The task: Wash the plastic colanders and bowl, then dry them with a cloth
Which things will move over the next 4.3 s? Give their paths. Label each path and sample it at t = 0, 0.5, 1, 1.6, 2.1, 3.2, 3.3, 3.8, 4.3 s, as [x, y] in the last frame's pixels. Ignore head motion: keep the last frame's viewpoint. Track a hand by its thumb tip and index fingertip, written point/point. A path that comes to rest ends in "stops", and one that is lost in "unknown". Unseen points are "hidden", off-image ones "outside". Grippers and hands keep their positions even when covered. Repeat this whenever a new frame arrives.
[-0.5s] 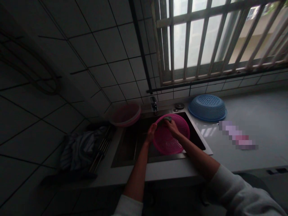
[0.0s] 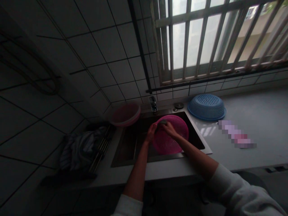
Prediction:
green scouring sponge: [163, 123] [156, 139] [161, 127] [163, 125] [167, 121] [169, 120] [167, 122] [164, 121] [157, 135]
right hand: [161, 126]/[161, 126] [157, 142]/[156, 140] [159, 131]/[158, 130] [160, 126]/[161, 127] [163, 123]/[163, 123] [165, 121]/[165, 122] [165, 121]/[165, 123] [161, 123]/[162, 123] [158, 136]/[157, 134]

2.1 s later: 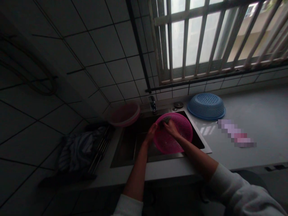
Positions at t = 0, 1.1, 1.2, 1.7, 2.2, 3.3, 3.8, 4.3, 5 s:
green scouring sponge: [166, 121] [168, 120] [166, 121] [163, 121] [156, 135] [156, 132] [157, 130] [157, 137] [156, 136]
right hand: [162, 123]/[162, 123] [164, 120]/[164, 122] [164, 121]/[164, 123] [160, 123]/[161, 123] [157, 136]/[156, 134] [156, 135]/[157, 134] [155, 132]/[157, 132] [155, 138]/[156, 137] [155, 138]/[156, 136]

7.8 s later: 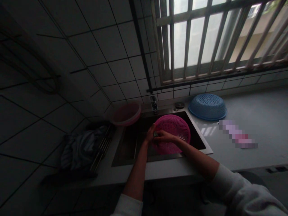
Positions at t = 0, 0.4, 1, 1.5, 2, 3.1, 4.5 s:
green scouring sponge: [156, 135] [163, 121] [162, 123] [166, 123] [164, 121] [158, 130] [162, 122]
right hand: [155, 137]/[156, 137] [161, 123]/[161, 124] [161, 126]/[161, 125] [162, 123]/[162, 124] [162, 123]/[162, 123] [158, 128]/[158, 128] [161, 124]/[161, 125]

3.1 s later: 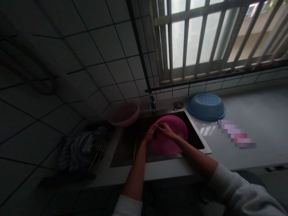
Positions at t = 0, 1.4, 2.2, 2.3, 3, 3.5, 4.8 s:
green scouring sponge: [157, 130] [162, 122] [156, 136] [159, 126] [165, 123] stops
right hand: [157, 128]/[158, 128] [161, 125]/[161, 125] [155, 137]/[155, 136] [158, 130]/[158, 129] [163, 125]/[163, 124] [164, 124]/[164, 122] [162, 121]/[162, 121]

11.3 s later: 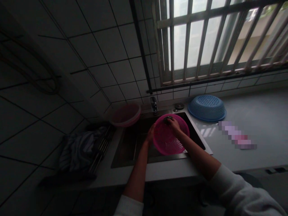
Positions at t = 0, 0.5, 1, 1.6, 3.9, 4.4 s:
bright pink plastic colander: [171, 135] [171, 135] [174, 136] [171, 135] [168, 133] [165, 140]
green scouring sponge: [168, 119] [165, 122] [157, 137] [159, 130] hidden [161, 120]
right hand: [166, 119]/[166, 119] [164, 123]/[164, 123] [157, 138]/[157, 138] [160, 132]/[159, 132] unknown

